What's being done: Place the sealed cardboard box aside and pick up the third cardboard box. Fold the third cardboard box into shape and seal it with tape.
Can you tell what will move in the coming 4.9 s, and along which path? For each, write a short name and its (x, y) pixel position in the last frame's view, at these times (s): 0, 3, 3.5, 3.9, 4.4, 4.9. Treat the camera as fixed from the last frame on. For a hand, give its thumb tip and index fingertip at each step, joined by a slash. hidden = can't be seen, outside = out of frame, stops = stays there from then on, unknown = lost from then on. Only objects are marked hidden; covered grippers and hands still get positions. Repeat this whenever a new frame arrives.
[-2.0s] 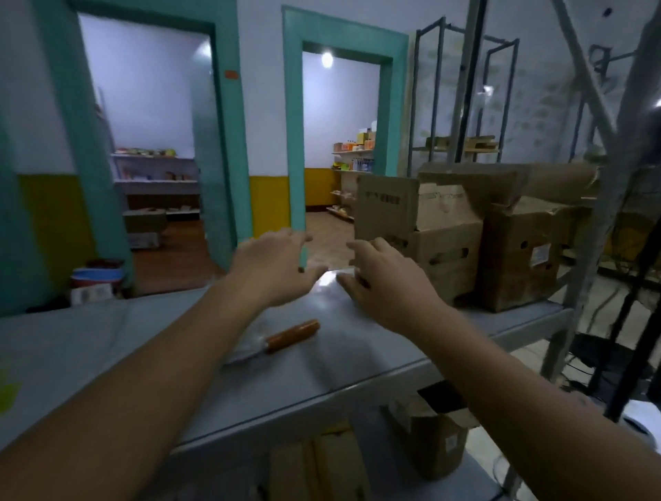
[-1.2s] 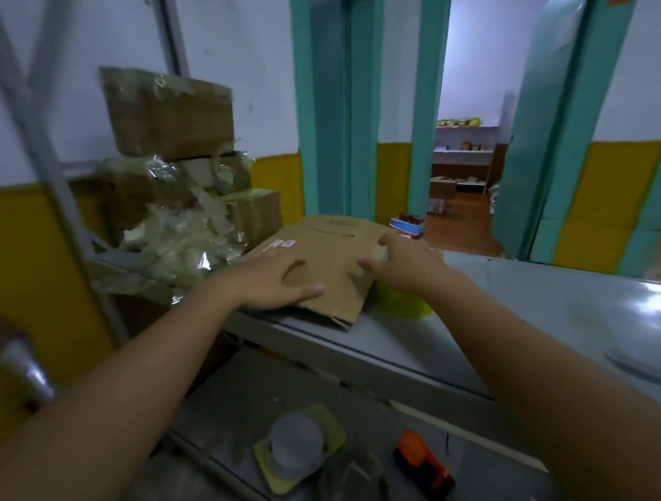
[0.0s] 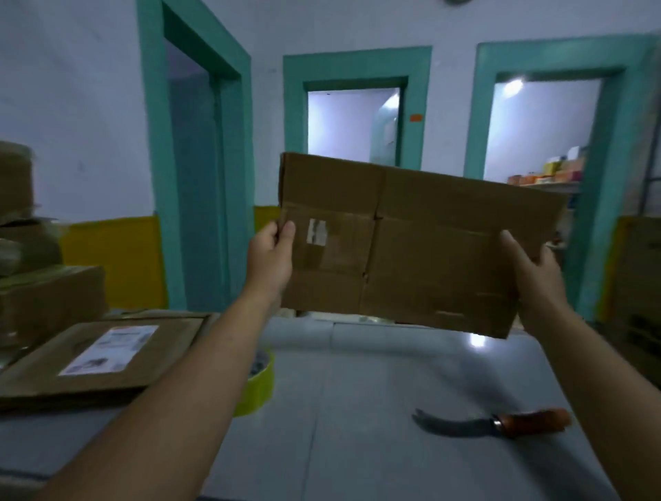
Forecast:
brown cardboard box: (413, 246) hidden (411, 315) (394, 327) (407, 322) (406, 302)
right hand: (504, 231)/(519, 236) (448, 317)/(491, 265) (395, 344)/(440, 254) (393, 346)/(403, 277) (411, 360)/(412, 267) (424, 324)/(426, 270)

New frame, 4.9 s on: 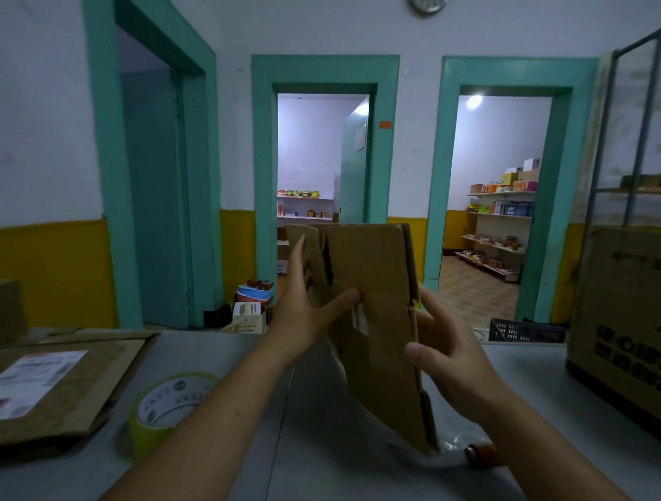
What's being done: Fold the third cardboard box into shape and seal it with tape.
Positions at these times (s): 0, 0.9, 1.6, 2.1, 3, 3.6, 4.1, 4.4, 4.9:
brown cardboard box: (372, 320) (357, 312) (366, 281) (376, 275) (391, 300) (398, 315) (393, 318) (389, 317) (379, 313)
left hand: (366, 292)/(318, 231) (294, 262)/(305, 248) (300, 278)/(304, 249) (326, 318)/(321, 284) (387, 346)/(341, 271) (333, 307)/(331, 255) (326, 313)/(321, 247) (329, 306)/(365, 252) (315, 314)/(329, 269)
right hand: (391, 348)/(394, 282) (396, 333)/(398, 281) (406, 338)/(408, 306) (406, 358)/(414, 287) (432, 311)/(427, 284) (454, 298)/(453, 266) (455, 309)/(481, 243) (449, 307)/(420, 276) (419, 312)/(428, 282)

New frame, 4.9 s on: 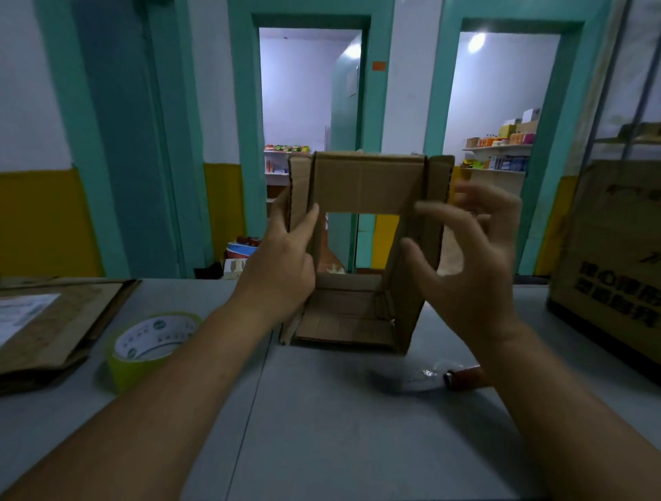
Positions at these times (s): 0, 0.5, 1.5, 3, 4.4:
brown cardboard box: (364, 250) (371, 239) (375, 247) (360, 243) (366, 247)
left hand: (297, 252)/(311, 205) (308, 246)/(326, 180) (353, 285)/(313, 231) (354, 282)/(308, 227) (354, 292)/(298, 211)
right hand: (404, 244)/(414, 212) (359, 313)/(338, 286) (405, 242)/(396, 247) (371, 281)/(400, 225) (464, 379)/(448, 334)

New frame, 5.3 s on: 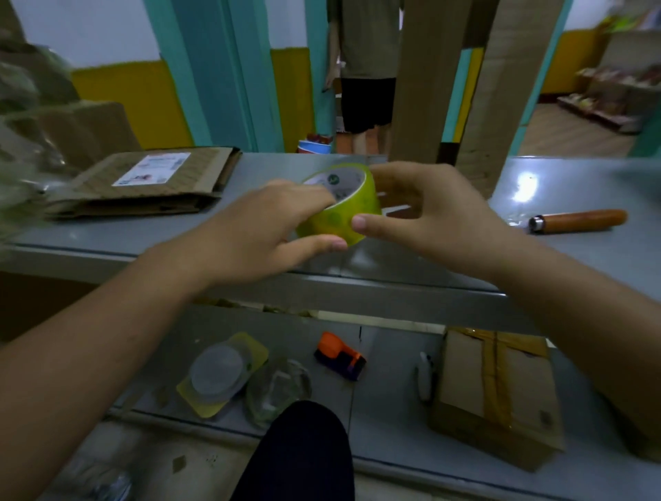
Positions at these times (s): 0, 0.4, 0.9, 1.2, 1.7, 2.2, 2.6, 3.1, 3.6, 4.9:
yellow-green tape roll: (339, 205) (392, 225) (424, 293) (397, 280) (403, 286) (422, 270) (467, 337) (468, 366) (528, 272) (465, 204)
left hand: (347, 241)/(332, 231) (407, 270)/(392, 256) (455, 352)/(398, 327) (459, 326)/(368, 301) (432, 271)/(393, 294) (489, 256)/(407, 304) (508, 314)/(473, 344) (488, 303)/(465, 364) (552, 255)/(542, 276) (512, 5)/outside
right hand: (351, 225)/(352, 174) (442, 224)/(439, 204) (522, 308)/(511, 307) (647, 334)/(598, 326) outside/(633, 295) outside (608, 21)/(595, 41) outside/(557, 2) outside outside

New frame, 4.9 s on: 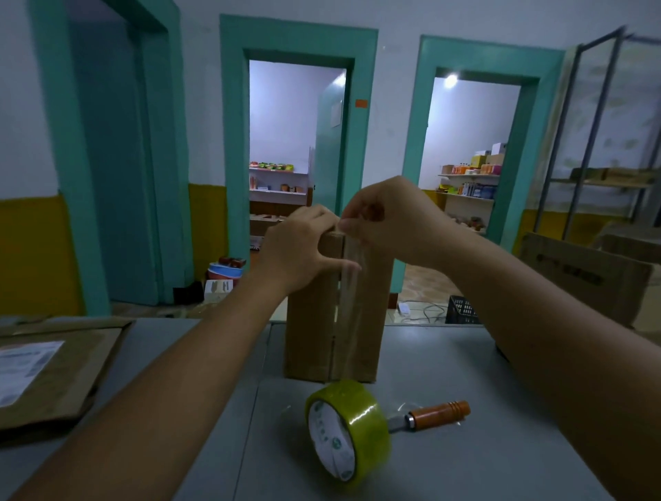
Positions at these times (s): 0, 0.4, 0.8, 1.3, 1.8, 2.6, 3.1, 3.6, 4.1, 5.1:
yellow-green tape roll: (347, 432) (342, 423) (338, 416) (339, 408) (336, 401) (324, 358) (317, 350) (325, 368) (323, 372) (321, 376)
left hand: (365, 264)/(338, 229) (358, 263)/(336, 229) (359, 270)/(334, 233) (364, 269)/(339, 234) (359, 269)/(332, 234) (357, 266)/(338, 229) (358, 263)/(339, 227) (358, 261)/(337, 229) (357, 262)/(334, 230) (355, 263)/(329, 205)
right hand: (343, 223)/(341, 223) (335, 222)/(334, 224) (331, 217)/(329, 219) (339, 222)/(339, 225) (333, 218)/(331, 220) (338, 186)/(336, 189) (327, 198)/(325, 201) (324, 203)/(323, 204) (331, 209)/(328, 211) (327, 219)/(326, 217)

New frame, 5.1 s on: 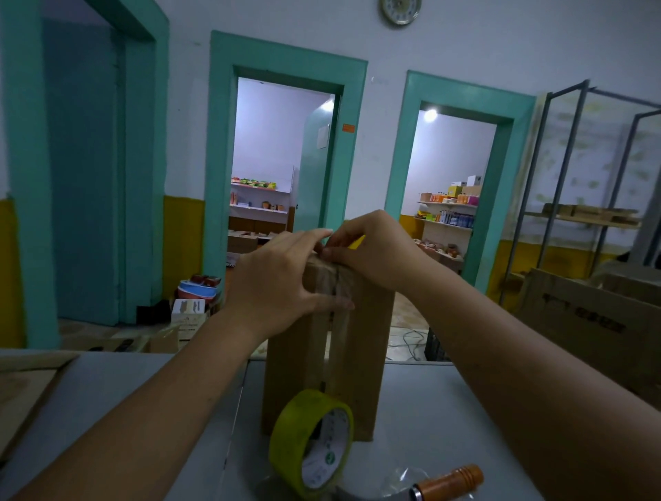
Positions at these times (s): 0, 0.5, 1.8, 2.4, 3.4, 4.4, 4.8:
brown cardboard box: (326, 346) (331, 345) (203, 371) (216, 397) (218, 401) (229, 399) (234, 400)
yellow-green tape roll: (311, 442) (315, 444) (275, 433) (274, 450) (349, 373) (346, 402) (363, 376)
left hand: (357, 301)/(327, 230) (345, 328)/(337, 231) (158, 315)/(151, 305) (266, 328)/(260, 308) (250, 415)/(267, 321) (231, 439)/(278, 320) (232, 441)/(281, 322)
right hand: (324, 247)/(323, 243) (336, 245)/(351, 241) (254, 465)/(272, 440) (245, 497)/(258, 435) (313, 396)/(360, 383) (339, 407)/(350, 394) (345, 411)/(364, 382)

